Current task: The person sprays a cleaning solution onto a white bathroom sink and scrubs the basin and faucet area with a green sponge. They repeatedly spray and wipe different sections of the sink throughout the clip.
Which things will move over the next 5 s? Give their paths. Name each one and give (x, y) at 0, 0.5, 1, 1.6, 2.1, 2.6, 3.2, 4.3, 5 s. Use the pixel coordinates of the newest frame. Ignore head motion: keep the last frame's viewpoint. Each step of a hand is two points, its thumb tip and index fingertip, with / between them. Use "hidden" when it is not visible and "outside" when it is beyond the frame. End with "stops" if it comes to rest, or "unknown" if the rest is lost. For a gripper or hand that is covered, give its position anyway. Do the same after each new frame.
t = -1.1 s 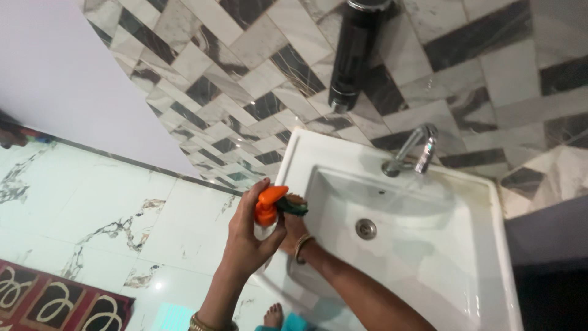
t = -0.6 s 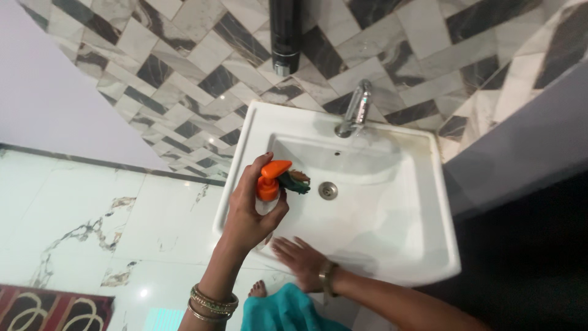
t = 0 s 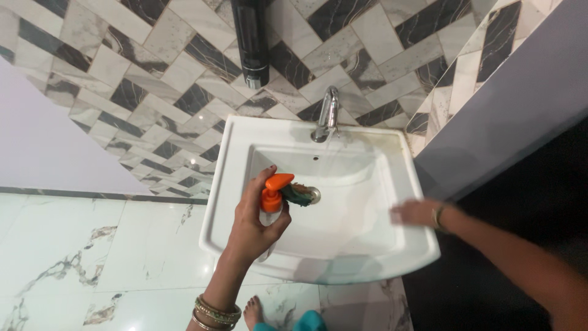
orange-pump soap bottle with green scrub sponge: (279, 196) (249, 193) (243, 183) (248, 179) (250, 178) (249, 179) (251, 181) (251, 175) (267, 177)
left hand: (285, 212)/(273, 168) (255, 208)/(241, 165) (248, 197)/(239, 156) (253, 193)/(244, 153) (255, 193)/(245, 153) (254, 194)/(243, 153) (256, 196)/(244, 153) (257, 193)/(243, 147) (272, 194)/(261, 149)
right hand: (419, 217)/(393, 219) (373, 173)/(391, 160) (357, 148)/(363, 148) (321, 155)/(319, 158) (321, 159)/(315, 164) (317, 155)/(311, 157) (325, 150)/(322, 159) (336, 143)/(328, 138) (344, 160)/(340, 163)

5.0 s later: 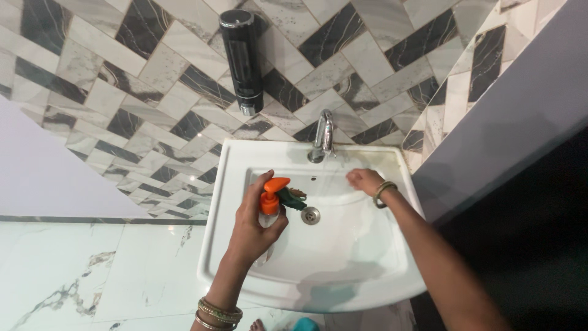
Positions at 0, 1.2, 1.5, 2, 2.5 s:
orange-pump soap bottle with green scrub sponge: (277, 199) (274, 192) (280, 191) (304, 197) (311, 200)
left hand: (283, 214)/(271, 171) (279, 206)/(269, 165) (285, 207)/(277, 165) (309, 216)/(302, 172) (317, 220)/(308, 174)
right hand: (350, 174)/(346, 177) (337, 150)/(335, 150) (329, 185)/(325, 189) (336, 179)/(346, 207) (352, 178)/(362, 174)

